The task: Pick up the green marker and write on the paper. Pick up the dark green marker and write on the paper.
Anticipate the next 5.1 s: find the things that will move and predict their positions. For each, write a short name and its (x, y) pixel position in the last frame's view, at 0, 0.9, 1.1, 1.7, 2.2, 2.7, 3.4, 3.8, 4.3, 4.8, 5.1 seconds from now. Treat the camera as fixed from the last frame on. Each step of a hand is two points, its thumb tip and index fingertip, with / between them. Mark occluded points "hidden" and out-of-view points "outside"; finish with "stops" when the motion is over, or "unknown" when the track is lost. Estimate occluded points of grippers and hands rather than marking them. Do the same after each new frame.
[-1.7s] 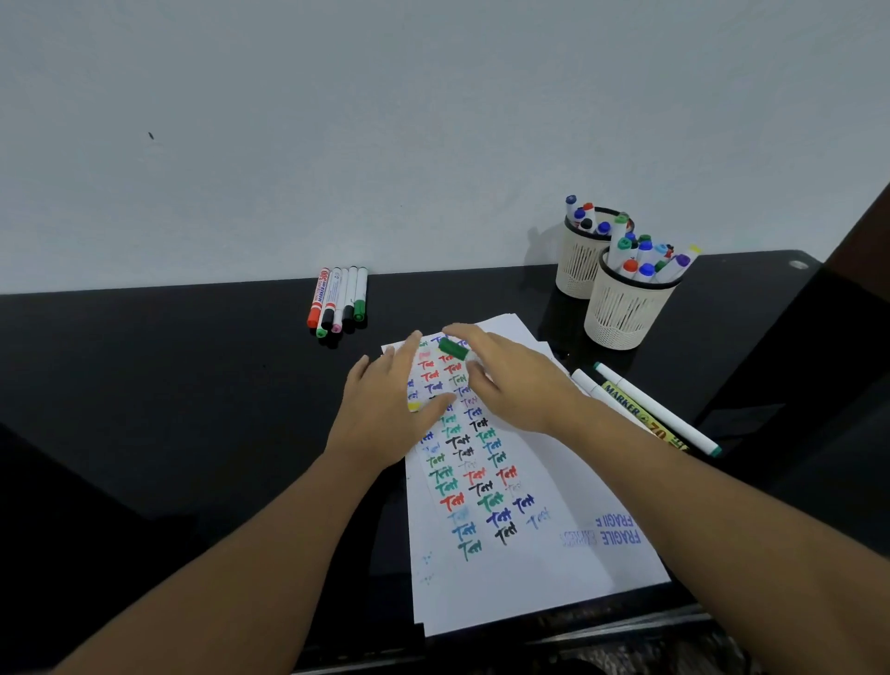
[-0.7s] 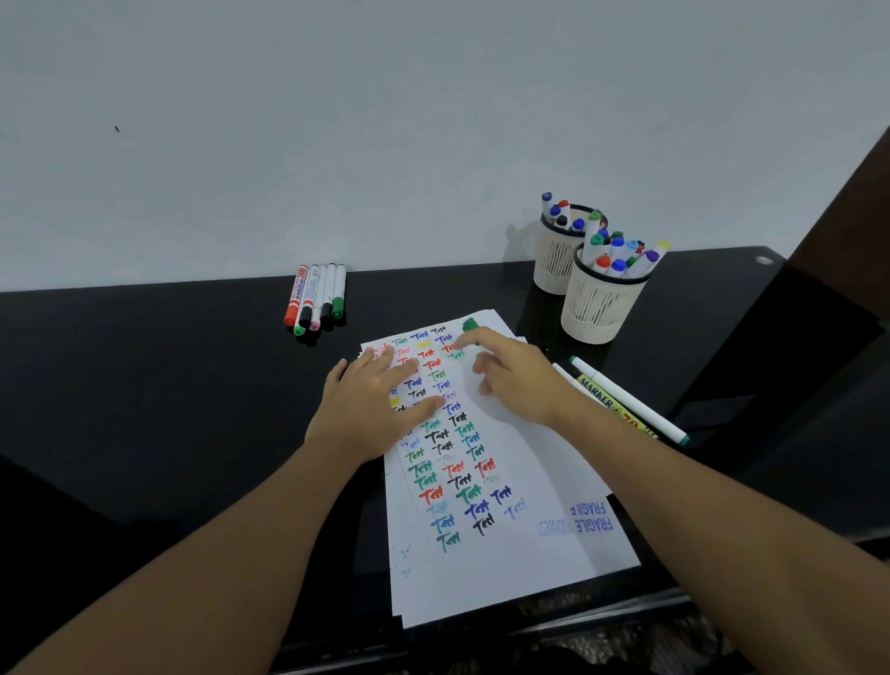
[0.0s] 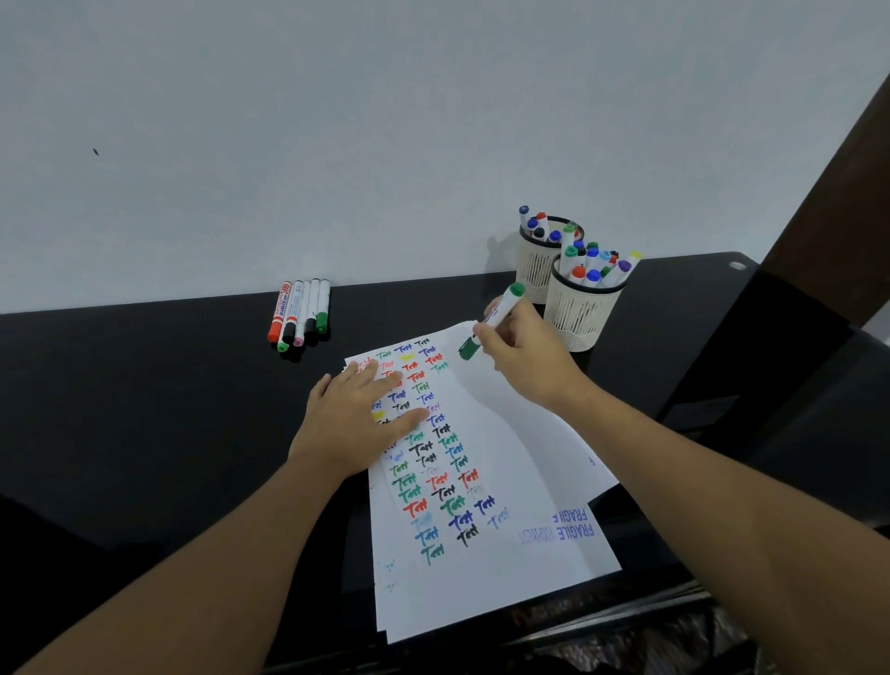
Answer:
green-capped white marker: (494, 320) (578, 187) (577, 183) (570, 202) hidden hidden hidden hidden hidden hidden hidden
dark green marker with white barrel: (323, 305) (323, 305) (323, 305) (323, 305) (323, 305) (323, 305) (345, 323) (379, 304) (434, 358) (434, 379) (433, 371)
left hand: (422, 412)/(397, 369) (422, 409)/(398, 368) (422, 408)/(398, 368) (423, 407)/(398, 365) (405, 397)/(370, 374) (405, 393)/(387, 382) (403, 392)/(371, 367) (404, 394)/(372, 368) (415, 400)/(385, 346) (396, 390)/(397, 362) (389, 390)/(388, 374)
right hand: (476, 325)/(484, 316) (574, 186)/(585, 178) (577, 179)/(585, 172) (557, 201)/(562, 200) (399, 334)/(387, 315) (359, 350)/(313, 313) (355, 327)/(333, 316) (382, 309)/(376, 287) (432, 356)/(428, 341) (412, 381)/(424, 374) (426, 372)/(428, 353)

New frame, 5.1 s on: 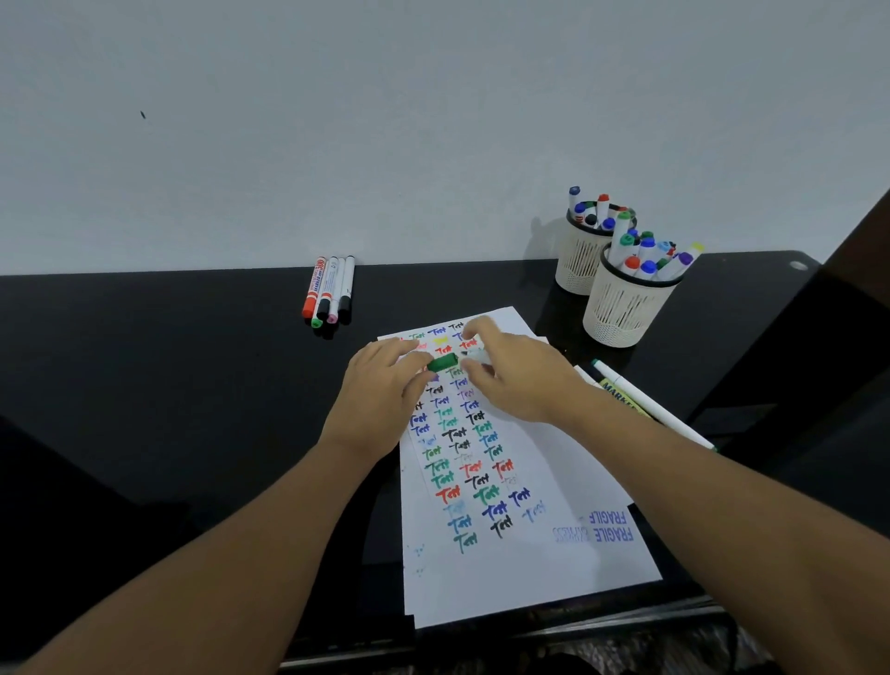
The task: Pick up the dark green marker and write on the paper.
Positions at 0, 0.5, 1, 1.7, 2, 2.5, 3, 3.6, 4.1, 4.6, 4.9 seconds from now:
dark green marker with white barrel: (469, 358) (488, 362) (523, 349) (519, 350) (514, 352) (523, 351) (524, 350) (527, 348) (526, 349) (521, 345) (513, 337)
left hand: (423, 374)/(422, 358) (430, 378)/(430, 339) (449, 392)/(433, 338) (459, 397)/(436, 345) (458, 398)/(435, 346) (458, 397)/(434, 347) (457, 397)/(433, 347) (458, 398)/(432, 348) (457, 394)/(433, 346) (422, 373)/(427, 357) (419, 369)/(423, 354)
right hand: (463, 358)/(466, 339) (498, 364)/(481, 334) (496, 350)/(501, 344) (491, 349)/(492, 371) (487, 353)/(487, 363) (495, 351)/(501, 373) (498, 350)/(503, 370) (501, 345)/(508, 368) (502, 347)/(509, 368) (514, 367)/(506, 317) (511, 371)/(505, 299)

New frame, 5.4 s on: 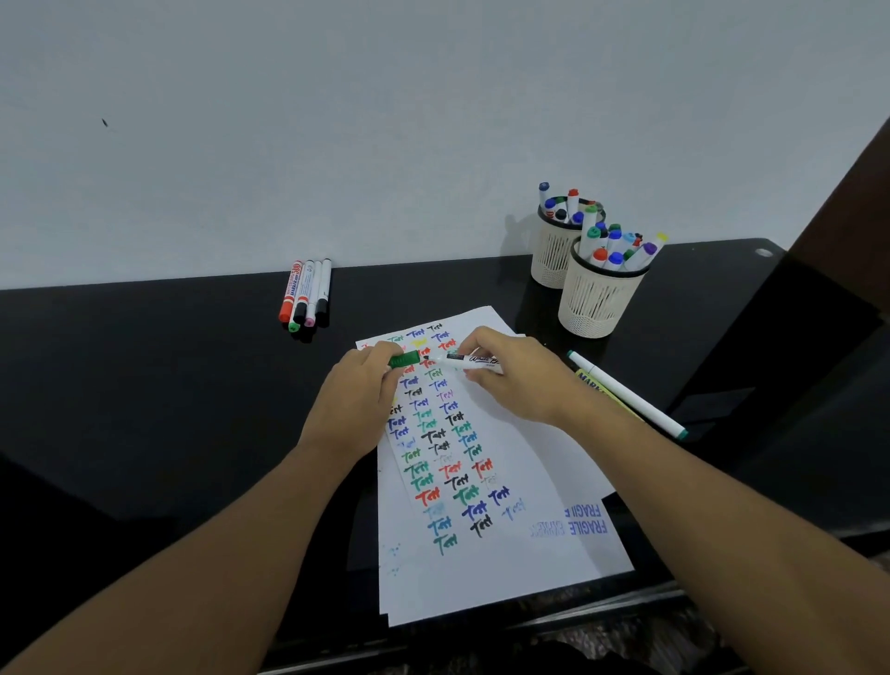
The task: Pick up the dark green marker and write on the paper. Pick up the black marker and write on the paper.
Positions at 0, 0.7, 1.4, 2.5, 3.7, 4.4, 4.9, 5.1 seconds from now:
dark green marker with white barrel: (466, 362) (441, 367) (472, 357) (505, 294) (594, 185) (584, 190) (578, 194) (578, 194)
left hand: (396, 364)/(398, 350) (408, 370)/(401, 328) (437, 392)/(411, 348) (436, 394)/(412, 349) (436, 391)/(412, 348) (437, 389)/(408, 345) (424, 385)/(393, 357) (426, 381)/(400, 363)
right hand: (470, 369)/(462, 352) (441, 368)/(425, 333) (463, 360)/(445, 321) (492, 293)/(496, 285) (586, 170)/(600, 166) (547, 164)/(547, 157) (392, 326)/(359, 305) (374, 321)/(322, 300)

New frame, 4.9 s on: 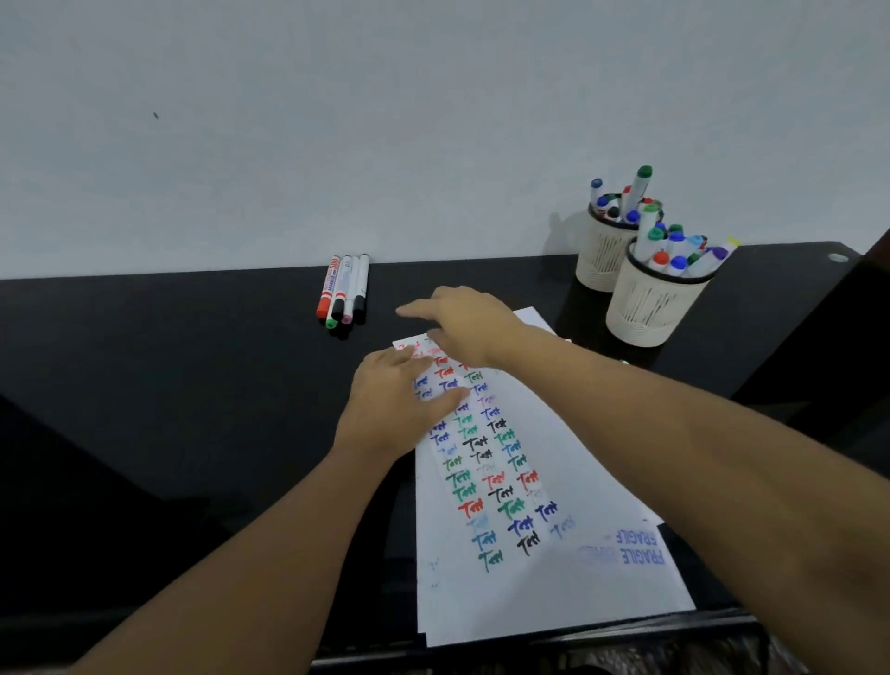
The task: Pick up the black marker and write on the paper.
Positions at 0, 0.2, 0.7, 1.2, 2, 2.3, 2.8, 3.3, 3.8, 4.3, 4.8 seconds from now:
black marker with white barrel: (362, 283) (362, 283) (375, 282) (397, 279) (466, 355) (495, 317) (510, 371) (556, 352) (575, 365) (567, 367) (563, 366)
left hand: (464, 390)/(432, 359) (467, 386)/(438, 365) (468, 388)/(433, 361) (464, 388)/(427, 353) (437, 365)/(432, 336) (427, 361)/(423, 352) (430, 423)/(405, 350) (433, 450)/(426, 387) (435, 451)/(424, 389) (439, 448)/(421, 377) (441, 450)/(418, 379)
right hand: (431, 327)/(398, 303) (412, 320)/(361, 297) (398, 306)/(371, 304) (403, 284)/(393, 267) (452, 357)/(447, 340) (503, 335)/(486, 312) (514, 370)/(510, 349) (513, 355)/(512, 360) (534, 359)/(528, 381) (525, 366)/(523, 382) (524, 366)/(518, 381)

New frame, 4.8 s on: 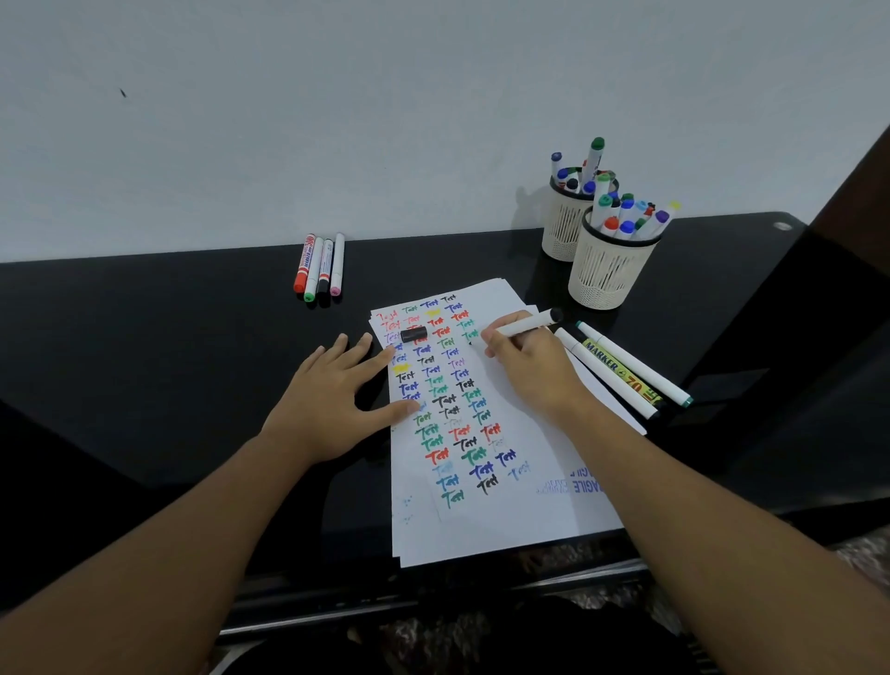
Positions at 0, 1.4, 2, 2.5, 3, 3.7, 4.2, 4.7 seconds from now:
black marker with white barrel: (524, 326) (528, 325) (531, 323) (535, 327) (483, 352) (472, 330) (449, 334) (442, 335)
left hand: (413, 403)/(392, 344) (412, 404)/(391, 345) (413, 404)/(392, 345) (410, 395)/(391, 344) (408, 338)/(401, 319) (391, 333)/(396, 319) (396, 334)/(402, 320) (408, 339)/(402, 299)
right hand: (489, 327)/(484, 341) (498, 327)/(494, 339) (500, 325)/(499, 343) (504, 317)/(500, 314) (491, 317)/(477, 297) (464, 332)/(456, 318) (457, 338)/(450, 324) (446, 336)/(430, 299)

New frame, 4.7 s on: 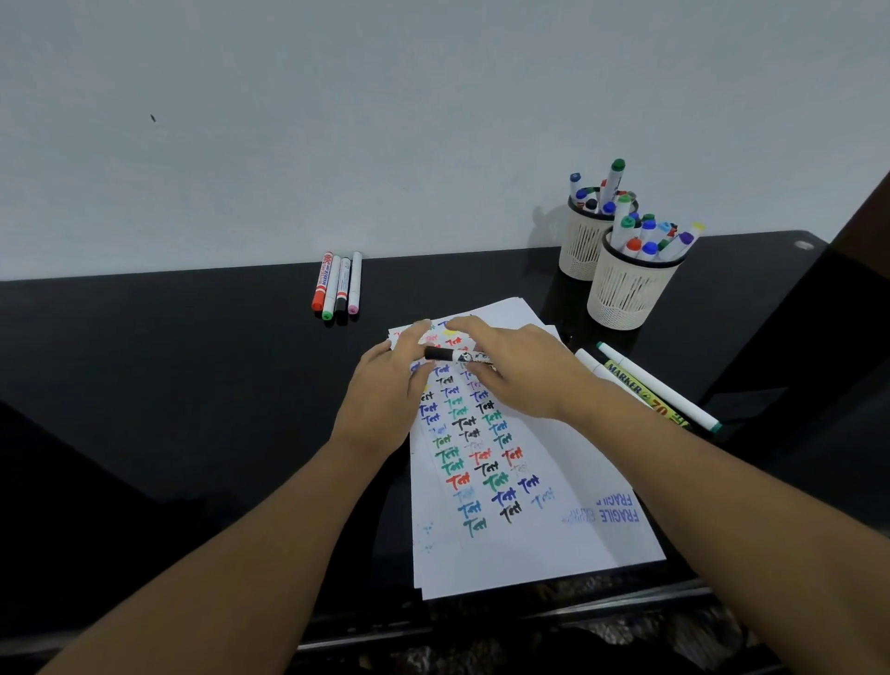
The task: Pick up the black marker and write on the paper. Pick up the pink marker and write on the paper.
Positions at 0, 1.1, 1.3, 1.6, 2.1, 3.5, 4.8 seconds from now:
black marker with white barrel: (462, 356) (503, 339) (533, 376) (514, 296) (535, 288) (619, 178) hidden
left hand: (428, 360)/(421, 319) (457, 381)/(428, 344) (461, 385)/(429, 343) (461, 385)/(430, 345) (461, 387)/(430, 345) (462, 385)/(430, 342) (457, 385)/(421, 347)
right hand: (466, 357)/(449, 319) (499, 345)/(479, 303) (519, 333)/(492, 320) (503, 304)/(514, 304) (518, 292)/(531, 285) (619, 162)/(624, 158) (467, 351)/(467, 319)

